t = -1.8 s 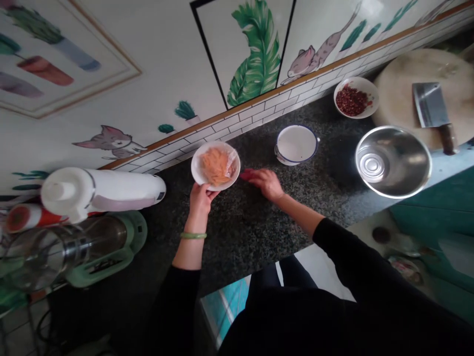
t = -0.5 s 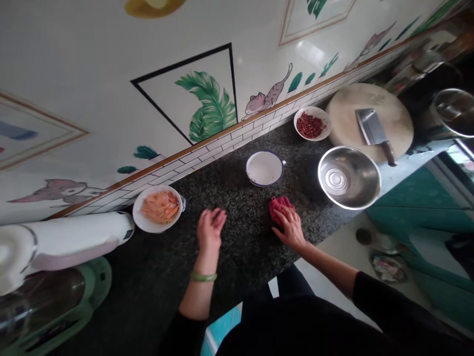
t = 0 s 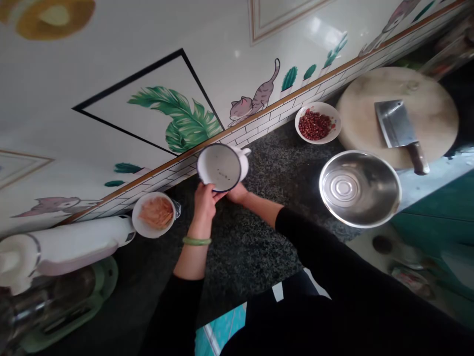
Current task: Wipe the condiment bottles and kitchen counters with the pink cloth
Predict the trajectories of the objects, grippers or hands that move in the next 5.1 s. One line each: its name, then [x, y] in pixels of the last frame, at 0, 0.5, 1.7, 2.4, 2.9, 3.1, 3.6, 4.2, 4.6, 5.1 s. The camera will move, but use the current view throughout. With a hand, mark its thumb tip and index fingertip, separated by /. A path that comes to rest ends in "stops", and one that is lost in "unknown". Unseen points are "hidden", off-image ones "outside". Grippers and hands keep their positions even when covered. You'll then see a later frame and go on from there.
pink cloth: [250, 206] [228, 194] [354, 179] [348, 202] [332, 223] [326, 231] [393, 188] [349, 165] [286, 161] [279, 147]
white enamel mug with blue rim: [221, 167] [194, 184] [197, 182] stops
wide stainless steel basin: [360, 189] [360, 189] [295, 176] [312, 194] [353, 195] [329, 181] [261, 198] [243, 202] [247, 197] [249, 199]
left hand: [216, 185]/[212, 178] [199, 200]/[193, 194] [274, 208]/[263, 207] [290, 227]/[285, 226] [320, 227]/[320, 225] [302, 217]/[301, 218] [250, 237]/[246, 239] [243, 242]/[239, 245] [250, 236]/[246, 239] [251, 235]/[248, 239]
right hand: [222, 184]/[217, 182] [238, 191]/[231, 190] [354, 188]/[346, 182] [353, 207]/[347, 194] unknown

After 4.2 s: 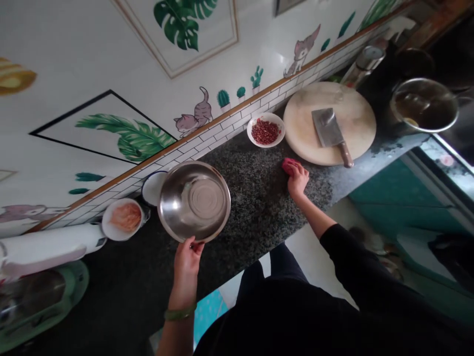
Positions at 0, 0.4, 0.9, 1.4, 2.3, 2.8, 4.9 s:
pink cloth: [290, 165] [240, 166] [235, 153] [230, 142] [267, 156] hidden [274, 111]
wide stainless steel basin: [194, 202] [200, 198] [203, 199] [209, 181] [209, 173] stops
white bowl of red chilies: [266, 130] [266, 130] [266, 130] [266, 130] [267, 131] [265, 135] [210, 167]
left hand: [195, 236]/[190, 239] [202, 231]/[198, 234] [205, 231]/[201, 234] [212, 206]/[208, 208] [266, 148]/[261, 148] [261, 145]/[258, 146] [260, 191]/[257, 186]
right hand: [285, 174]/[278, 168] [248, 171]/[242, 169] unknown

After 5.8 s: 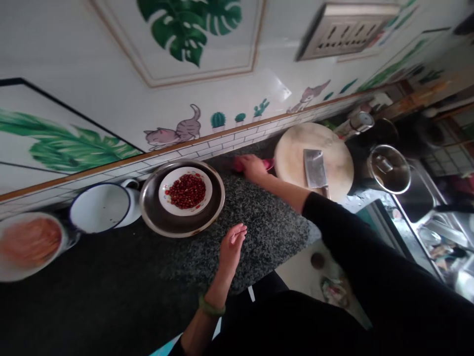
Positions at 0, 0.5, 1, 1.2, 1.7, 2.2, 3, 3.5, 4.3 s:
pink cloth: [243, 164] [260, 169] [310, 219] [334, 231] [343, 207] [341, 207] [340, 207] [327, 197] [304, 178]
cleaver with wooden handle: [315, 171] [315, 171] [315, 171] [315, 171] [318, 169] [324, 161] [300, 121] [310, 119] [310, 119]
left hand: [244, 230]/[243, 225] [252, 234]/[250, 229] [295, 225]/[290, 220] [323, 216]/[318, 209] [331, 206]/[327, 187] [336, 186]/[326, 183] [283, 139]/[283, 132] [282, 148]/[281, 145] [298, 201]/[305, 201]
right hand: [243, 170]/[237, 165] [270, 179]/[264, 171] [317, 230]/[313, 214] [340, 231]/[333, 219] [335, 212]/[341, 198] [339, 212]/[336, 200] [338, 210]/[336, 200] unknown

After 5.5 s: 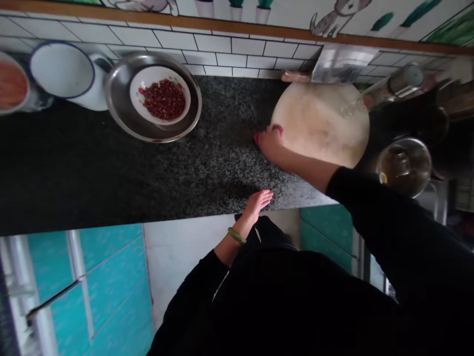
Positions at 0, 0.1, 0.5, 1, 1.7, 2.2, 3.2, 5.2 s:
pink cloth: [261, 137] [270, 157] [279, 166] [337, 187] [317, 190] [288, 181] [301, 196] hidden
left hand: [266, 190]/[272, 191] [268, 192]/[274, 193] [275, 193]/[280, 194] [284, 176]/[285, 174] [289, 185]/[292, 179] [274, 194]/[275, 188] [275, 196]/[280, 193] [264, 208]/[272, 206]
right hand: [255, 139]/[260, 142] [264, 164]/[265, 163] [276, 167]/[272, 161] [338, 191]/[342, 178] [314, 196]/[315, 182] [289, 186]/[284, 174] [295, 202]/[298, 189] unknown

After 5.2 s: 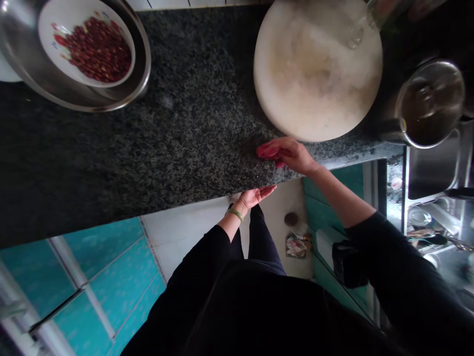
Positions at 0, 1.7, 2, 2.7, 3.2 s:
pink cloth: hidden [254, 176] [246, 159] [344, 137] [382, 148]
left hand: [261, 185]/[270, 182] [253, 187]/[256, 183] unknown

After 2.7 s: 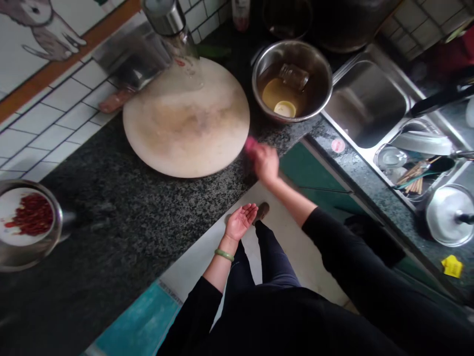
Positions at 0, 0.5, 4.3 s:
pink cloth: [252, 147] [297, 131] [364, 162]
left hand: [243, 207]/[249, 200] [263, 192]/[270, 185] [283, 116]/[282, 110]
right hand: [262, 153]/[256, 146] [305, 134]/[297, 127] [400, 155]/[365, 153]

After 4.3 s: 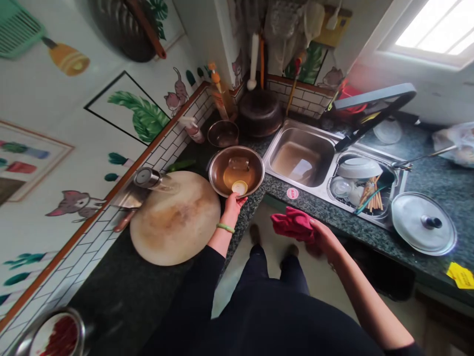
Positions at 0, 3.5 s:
steel bowl holding water, a jar and a lid: [236, 172] [186, 197]
left hand: [239, 194]/[239, 189] [245, 182]/[244, 183]

